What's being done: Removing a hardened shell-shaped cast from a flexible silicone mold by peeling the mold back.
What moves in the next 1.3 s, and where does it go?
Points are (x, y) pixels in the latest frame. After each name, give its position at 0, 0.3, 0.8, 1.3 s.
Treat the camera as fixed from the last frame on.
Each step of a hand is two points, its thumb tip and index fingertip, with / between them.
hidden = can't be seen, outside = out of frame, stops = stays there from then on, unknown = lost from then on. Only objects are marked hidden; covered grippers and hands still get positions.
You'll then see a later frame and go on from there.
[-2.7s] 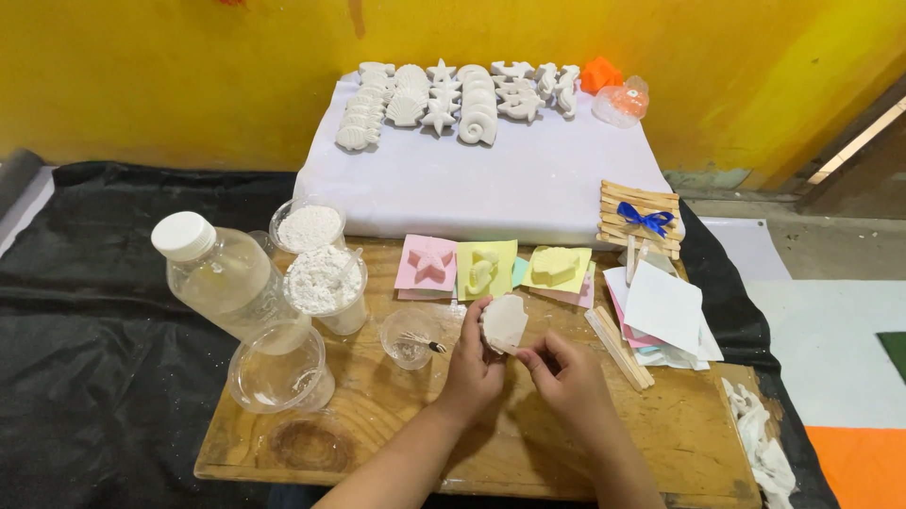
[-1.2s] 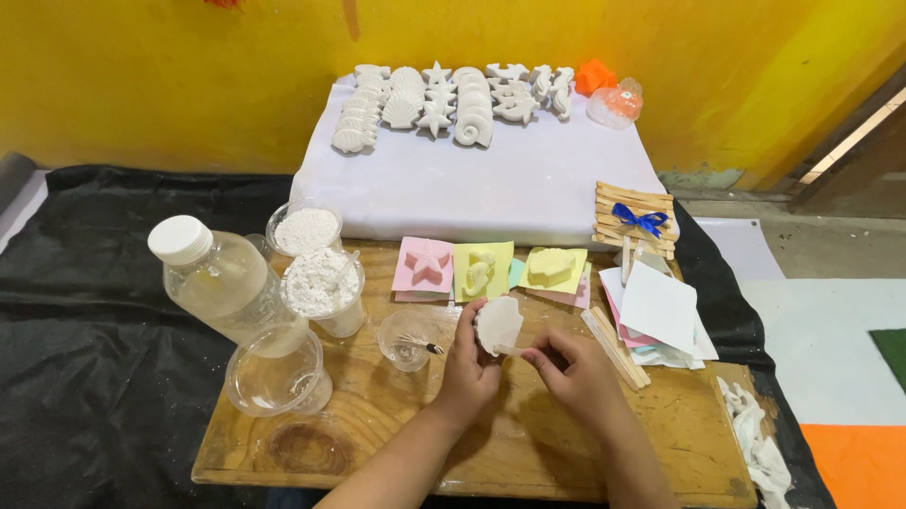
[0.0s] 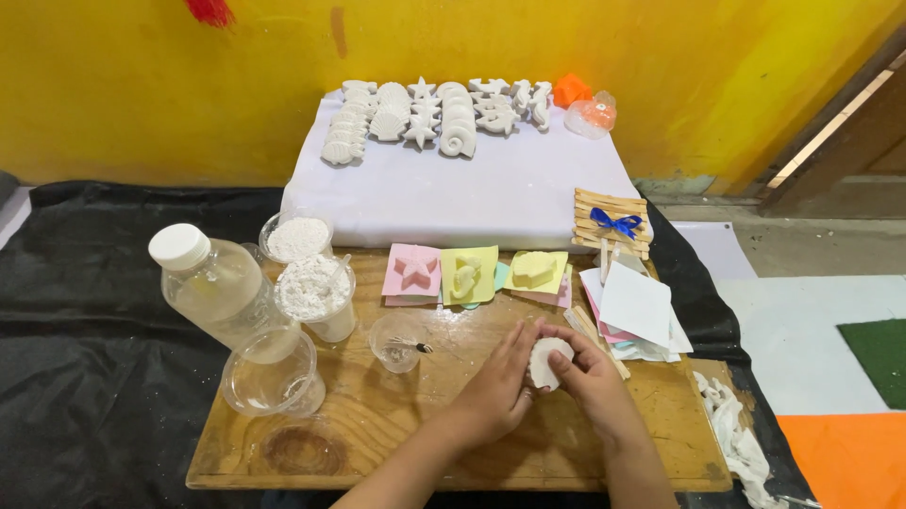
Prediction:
white scallop shell cast: (549, 362) (578, 335) (518, 351) (504, 353)
wooden craft stick: (568, 372) (590, 383) (590, 383) hidden
left hand: (528, 385)/(539, 322) (525, 369)/(533, 370) (497, 354)/(523, 347) (498, 366)/(504, 339)
right hand: (547, 355)/(537, 331) (571, 342)/(593, 308) (502, 379)/(528, 327) (529, 358)/(522, 330)

